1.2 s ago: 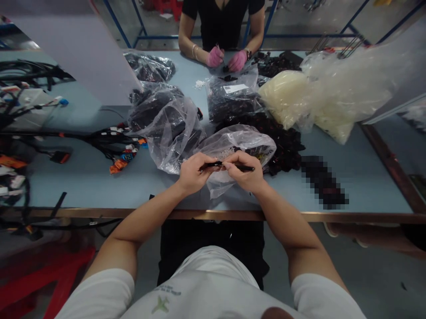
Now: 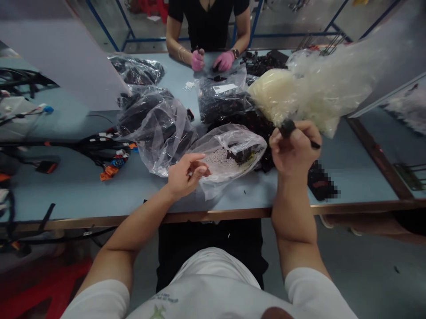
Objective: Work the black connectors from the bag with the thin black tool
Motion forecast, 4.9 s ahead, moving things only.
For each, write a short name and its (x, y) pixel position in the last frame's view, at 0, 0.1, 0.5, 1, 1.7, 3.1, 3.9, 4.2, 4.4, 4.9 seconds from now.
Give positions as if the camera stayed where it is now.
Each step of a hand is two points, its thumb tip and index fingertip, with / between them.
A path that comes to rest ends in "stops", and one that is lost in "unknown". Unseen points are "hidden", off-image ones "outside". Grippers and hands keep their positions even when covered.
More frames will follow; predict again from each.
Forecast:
thin black tool: (305, 141) (295, 134) (285, 156) hidden hidden (229, 160) (226, 171) (225, 173) (224, 176) (230, 163)
black connector: (287, 128) (275, 120) hidden hidden hidden hidden hidden hidden hidden hidden
left hand: (203, 170)/(203, 158) (198, 168)/(197, 156) (147, 129)/(149, 129) (170, 156)/(177, 152) (173, 150)/(173, 143) (205, 161)/(204, 155) (208, 166)/(208, 160) (207, 165)/(209, 161) (205, 163)/(207, 159) (204, 161)/(202, 155)
right hand: (293, 133)/(276, 132) (277, 123)/(274, 125) (278, 142)/(263, 141) (222, 156)/(215, 157) (218, 160)/(215, 159) (223, 159)/(214, 156) (214, 165)/(207, 165) (214, 166)/(208, 166) (212, 169)/(202, 163) (224, 159)/(216, 154)

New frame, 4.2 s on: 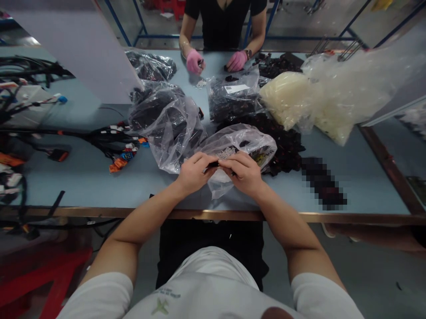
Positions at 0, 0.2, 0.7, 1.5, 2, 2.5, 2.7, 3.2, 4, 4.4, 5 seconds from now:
thin black tool: (234, 173) (232, 176) (238, 164) (233, 163) (230, 162) (230, 162) (232, 161) (235, 168) (234, 172) (233, 173) (232, 167)
black connector: (212, 165) (211, 163) (208, 157) (210, 159) (209, 161) (209, 161) (209, 161) (211, 162) (213, 164) (211, 162) (212, 159)
left hand: (216, 164)/(218, 160) (214, 162)/(216, 158) (213, 159)/(211, 153) (215, 162)/(212, 153) (213, 163)/(211, 152) (213, 164)/(211, 153) (213, 164)/(211, 153) (215, 163)/(214, 157) (217, 166)/(217, 161) (216, 163)/(215, 158) (216, 162)/(212, 155)
right hand: (223, 165)/(216, 165) (220, 168)/(210, 161) (232, 159)/(224, 154) (228, 163)/(224, 164) (232, 163)/(223, 157) (232, 163)/(221, 156) (229, 160)/(220, 156) (222, 163)/(217, 161) (225, 163)/(215, 162) (224, 165)/(211, 159) (222, 165)/(214, 152)

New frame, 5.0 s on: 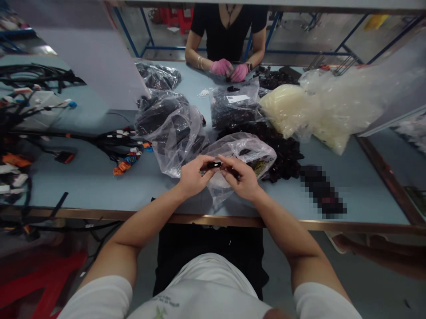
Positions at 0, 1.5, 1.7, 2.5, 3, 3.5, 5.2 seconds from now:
thin black tool: (234, 173) (244, 171) (244, 171) (244, 171) (243, 173) (247, 172) (294, 147)
black connector: (214, 165) (215, 169) (215, 169) (216, 170) (216, 170) (217, 170) (282, 136)
left hand: (218, 168)/(214, 160) (221, 172)/(220, 166) (222, 172)/(220, 166) (221, 171)/(220, 166) (221, 172)/(220, 167) (221, 171)/(220, 166) (198, 163)/(193, 155)
right hand: (224, 171)/(216, 158) (230, 168)/(230, 171) (229, 169)/(230, 172) (229, 169)/(229, 171) (228, 170)/(228, 174) (231, 169)/(230, 172) (257, 153)/(252, 144)

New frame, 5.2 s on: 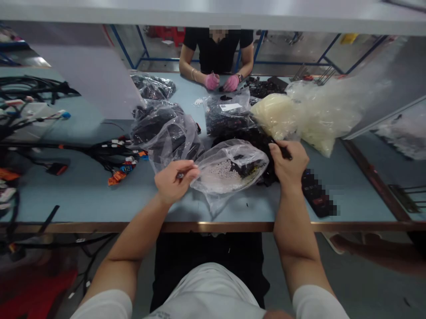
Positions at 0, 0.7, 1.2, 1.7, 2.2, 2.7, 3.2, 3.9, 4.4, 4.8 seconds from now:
thin black tool: (285, 152) hidden hidden (228, 175) (236, 178) (231, 183) hidden hidden hidden (238, 173)
black connector: hidden hidden hidden (201, 167) (214, 173) stops
left hand: (195, 171)/(189, 163) (181, 161)/(187, 154) (181, 158)/(185, 155) (205, 168)/(202, 161) (216, 176)/(217, 168) (217, 177)/(218, 169) (214, 173)/(217, 167) (217, 177)/(213, 171) (216, 175)/(211, 163) (218, 177)/(214, 166)
right hand: (251, 159)/(246, 150) (225, 174)/(222, 176) (228, 174)/(223, 176) (229, 175)/(223, 170) (224, 173)/(218, 170) (220, 176)/(213, 174) (217, 181)/(209, 171) (226, 173)/(224, 168) stops

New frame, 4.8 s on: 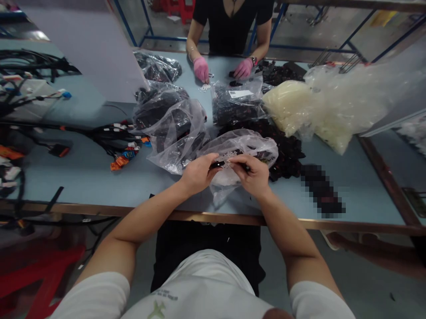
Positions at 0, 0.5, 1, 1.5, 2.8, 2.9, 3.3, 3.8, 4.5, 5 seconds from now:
thin black tool: (243, 166) (236, 175) (235, 176) (239, 166) (243, 168) (243, 168) (244, 171) stops
right hand: (232, 162)/(227, 162) (226, 166)/(219, 167) (224, 168)/(216, 167) (228, 164)/(223, 153) (230, 165)/(232, 169) (230, 165)/(232, 170) (231, 169)/(232, 172) stops

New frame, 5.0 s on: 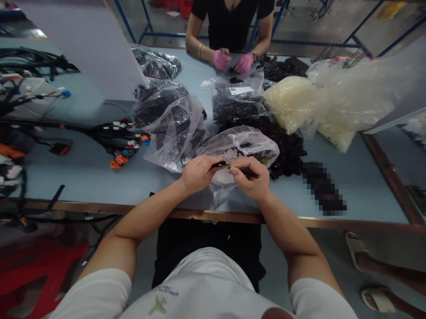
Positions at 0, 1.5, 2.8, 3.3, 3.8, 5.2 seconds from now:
left hand: (222, 167)/(221, 161) (223, 174)/(224, 161) (183, 152)/(188, 150) (187, 152)/(189, 152) (187, 151)/(189, 146) (220, 170)/(219, 155)

